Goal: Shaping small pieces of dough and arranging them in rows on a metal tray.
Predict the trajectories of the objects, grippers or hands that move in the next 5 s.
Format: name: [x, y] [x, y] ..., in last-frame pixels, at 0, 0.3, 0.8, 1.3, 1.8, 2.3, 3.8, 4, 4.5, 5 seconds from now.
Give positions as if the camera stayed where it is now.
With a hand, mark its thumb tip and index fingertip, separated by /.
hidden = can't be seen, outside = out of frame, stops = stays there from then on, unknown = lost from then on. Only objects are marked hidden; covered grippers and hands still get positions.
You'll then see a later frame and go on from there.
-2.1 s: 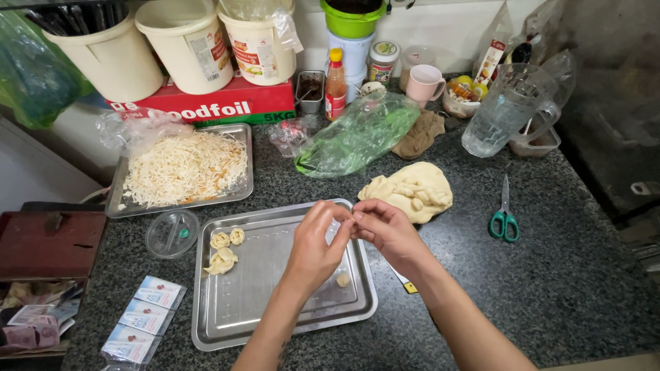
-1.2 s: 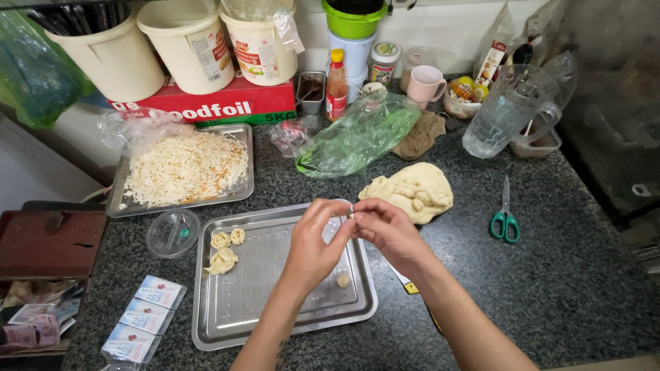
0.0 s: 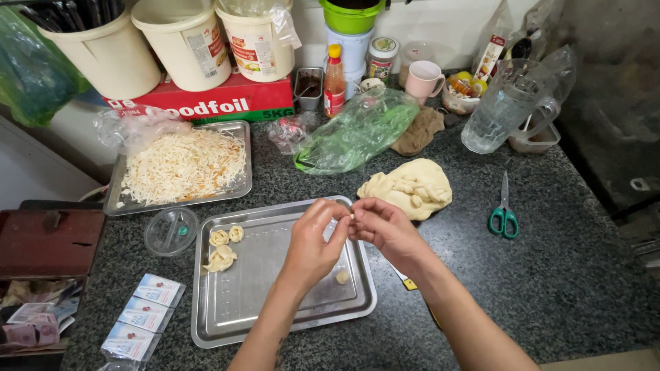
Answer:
tiny dough piece: [352, 215] [352, 213] [350, 212] [350, 217] [345, 216] [312, 210] [317, 208] stops
small dough ball: [342, 276] [342, 276] [342, 276] [342, 276] [342, 276] [342, 276] [342, 276] [342, 276] [338, 248] [343, 239]
left hand: [350, 219]/[352, 218] [350, 219]/[350, 219] [348, 217]/[349, 216] [351, 220]/[351, 214] [342, 215]/[345, 207] [311, 203]/[311, 200] [310, 201]/[313, 198] [317, 227]/[319, 227] [337, 249]/[339, 239] [342, 242]/[339, 230]
right hand: [356, 212]/[352, 205] [354, 212]/[352, 202] [351, 213]/[351, 201] [352, 214]/[351, 203] [348, 211]/[346, 200] [339, 209]/[342, 207] [346, 211]/[347, 203] [353, 211]/[351, 206] [354, 233]/[348, 227] [344, 244]/[342, 232]

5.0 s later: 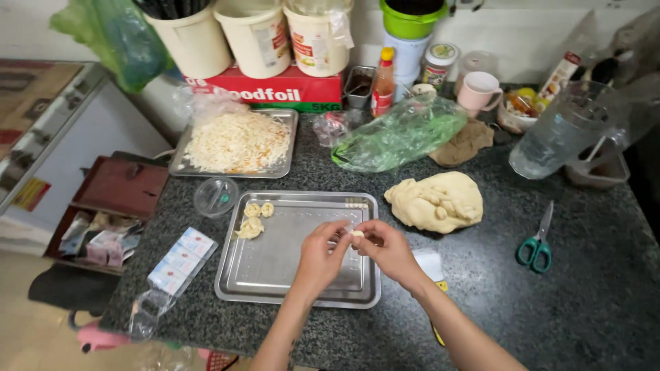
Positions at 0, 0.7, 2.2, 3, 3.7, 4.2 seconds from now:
small dough ball: [357, 235] [361, 257] [342, 281] stops
tiny dough piece: hidden [343, 208] [311, 207] [332, 200] [333, 200] [324, 194]
left hand: [350, 237]/[349, 225] [341, 212]/[343, 207] [308, 216]/[314, 204] [327, 203]/[331, 205] [330, 206]/[335, 198] [317, 199]/[323, 194]
right hand: [354, 240]/[355, 228] [359, 262]/[357, 255] [342, 247]/[344, 243] [334, 207]/[334, 193] [334, 203]/[336, 198] [332, 196]/[327, 191]

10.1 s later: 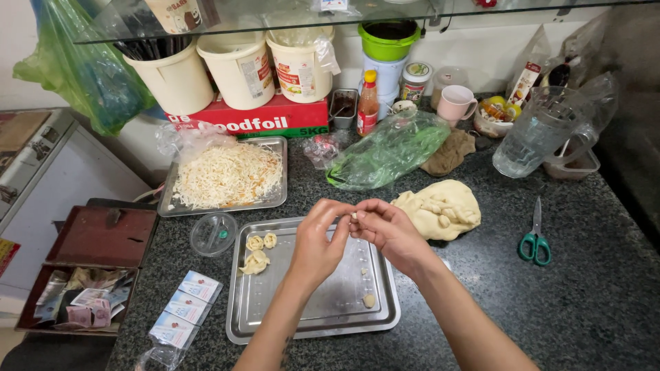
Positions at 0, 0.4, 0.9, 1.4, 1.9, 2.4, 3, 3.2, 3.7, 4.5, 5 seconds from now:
tiny dough piece: [354, 215] [355, 218] [359, 218] [369, 220] [387, 241] [372, 237] [344, 212] [345, 215] [345, 215] [345, 221] [345, 221]
tiny dough piece: [364, 271] [364, 271] [364, 271] [364, 271] [364, 271] [364, 271] [364, 271] [364, 271] [364, 271] [364, 271] [352, 245]
left hand: [349, 218]/[357, 215] [350, 220]/[358, 217] [353, 221]/[360, 218] [368, 223]/[371, 222] [391, 248]/[394, 239] [376, 244]/[378, 233] [341, 218]/[341, 216] [344, 218]/[345, 215] [343, 219]/[344, 216] [360, 257]/[360, 259] [348, 244]/[351, 243]
right hand: [358, 212]/[356, 205] [359, 214]/[356, 208] [363, 215]/[361, 209] [373, 218]/[370, 210] [387, 232]/[381, 227] [374, 233]/[369, 224] [382, 220]/[383, 214] [382, 220]/[379, 214] [379, 218]/[377, 214] [385, 234]/[384, 227] [351, 246]/[351, 240]

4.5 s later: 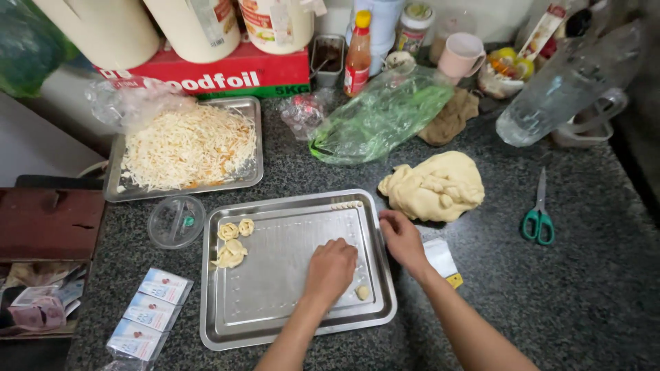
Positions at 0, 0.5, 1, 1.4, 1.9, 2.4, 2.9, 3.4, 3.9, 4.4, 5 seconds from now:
tiny dough piece: [356, 262] [343, 238] [348, 225] [354, 219] [356, 217] [352, 210] [356, 213] [357, 217] stops
left hand: [354, 256]/[353, 257] [342, 248]/[345, 247] [345, 235]/[349, 229] [347, 231]/[360, 222] [353, 230]/[361, 225] [347, 228]/[358, 223] [354, 230]/[359, 223] [353, 233]/[361, 232] [355, 231]/[360, 231] [356, 236]/[365, 234] [358, 235]/[368, 235]
right hand: [381, 223]/[380, 214] [345, 250]/[344, 240] [355, 234]/[348, 225] [362, 226]/[359, 215] [359, 226]/[358, 213] [366, 222]/[354, 213] [362, 220]/[357, 212] [365, 218]/[358, 212] [363, 223]/[360, 214] stops

